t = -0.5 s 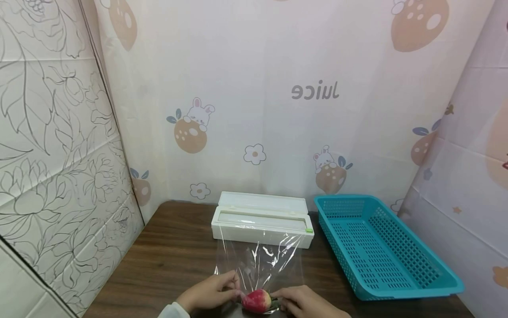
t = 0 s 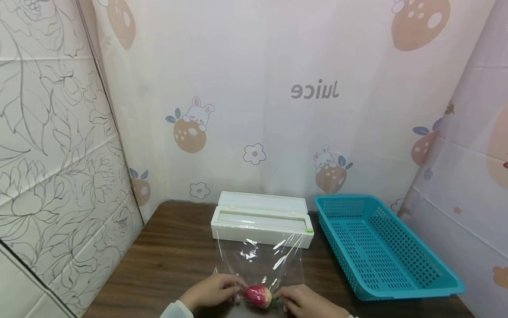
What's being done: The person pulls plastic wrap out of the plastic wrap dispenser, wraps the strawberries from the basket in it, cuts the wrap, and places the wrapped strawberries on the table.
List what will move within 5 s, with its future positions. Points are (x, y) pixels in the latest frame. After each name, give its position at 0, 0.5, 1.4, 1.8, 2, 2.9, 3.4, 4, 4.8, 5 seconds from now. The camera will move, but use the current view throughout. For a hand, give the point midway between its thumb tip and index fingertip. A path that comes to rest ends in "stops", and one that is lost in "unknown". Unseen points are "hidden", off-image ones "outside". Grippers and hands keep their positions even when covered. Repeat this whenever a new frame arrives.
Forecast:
red strawberry: (258, 296) (257, 294) (259, 293) (259, 290) (260, 290) (260, 289) (259, 285) (258, 281) (260, 273) (259, 270)
clear plastic wrap sheet: (259, 263) (258, 263) (259, 263) (260, 262) (259, 261) (260, 260) (259, 259) (258, 257) (259, 253) (259, 252)
left hand: (251, 292) (247, 287) (259, 296) (261, 292) (262, 291) (262, 289) (262, 288) (261, 283) (260, 273) (259, 271)
right hand: (284, 306) (285, 301) (286, 304) (287, 301) (287, 294) (274, 292) (272, 289) (270, 285) (271, 272) (271, 269)

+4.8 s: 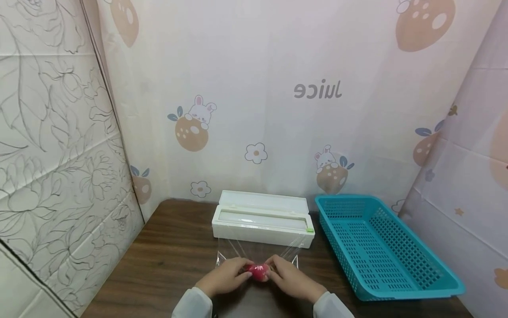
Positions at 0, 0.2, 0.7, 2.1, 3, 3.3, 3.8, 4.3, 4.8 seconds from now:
red strawberry: (260, 272) (259, 269) (259, 267) (262, 263) (262, 257) (261, 254) (260, 251) stops
left hand: (261, 272) (260, 270) (262, 266) (265, 261) (266, 253) (264, 251) (263, 253) (263, 252) (254, 241)
right hand: (272, 271) (271, 268) (272, 265) (279, 266) (275, 260) (273, 260) (272, 255) stops

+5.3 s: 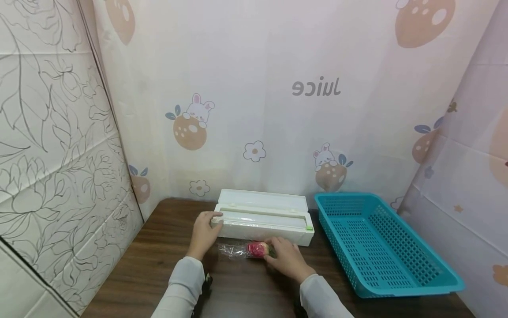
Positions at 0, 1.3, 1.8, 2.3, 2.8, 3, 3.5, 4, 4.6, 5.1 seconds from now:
green slide cutter: (310, 228) (310, 228) (309, 228) (309, 228) (308, 228) (309, 228) (307, 227) (305, 227) (300, 227) (297, 227)
right hand: (272, 253) (287, 244) (310, 226) (310, 229) (310, 231) (309, 230) (309, 231) (309, 231) (304, 231) (300, 230)

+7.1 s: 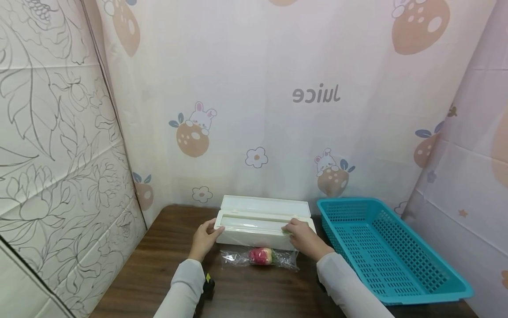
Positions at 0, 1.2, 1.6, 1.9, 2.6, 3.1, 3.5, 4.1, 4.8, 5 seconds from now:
green slide cutter: (287, 231) (284, 230) (282, 230) (278, 230) (274, 229) (272, 230) (270, 229) (267, 229) stops
right hand: (293, 234) (287, 235) (285, 235) (283, 234) (276, 234) (276, 234) (275, 233) (272, 233) (269, 230) (268, 230)

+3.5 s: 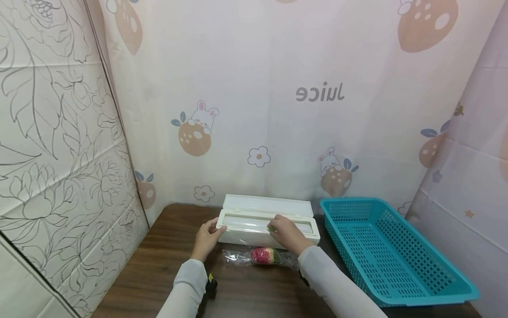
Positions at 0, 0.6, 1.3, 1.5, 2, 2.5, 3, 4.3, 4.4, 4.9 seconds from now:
green slide cutter: (271, 229) (269, 228) (266, 228) (266, 228) (261, 228) (259, 228) (255, 227) (248, 227) stops
right hand: (276, 233) (274, 233) (271, 230) (270, 230) (265, 228) (264, 229) (259, 229) (254, 230) (253, 230) (250, 227)

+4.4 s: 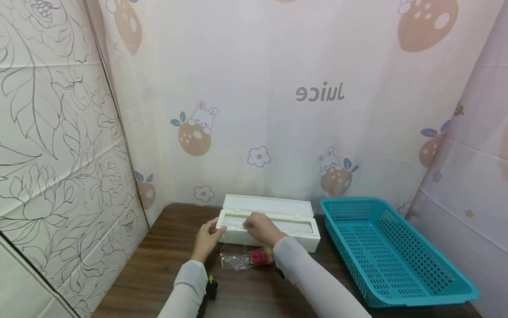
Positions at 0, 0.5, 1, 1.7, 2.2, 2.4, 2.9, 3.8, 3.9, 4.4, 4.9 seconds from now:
green slide cutter: (247, 227) (245, 227) (241, 226) (237, 225) (234, 224) (233, 224) (232, 224) (226, 224) (225, 224) (220, 224) (220, 223)
right hand: (253, 229) (250, 227) (246, 226) (242, 226) (239, 226) (238, 226) (237, 226) (231, 225) (229, 226) stops

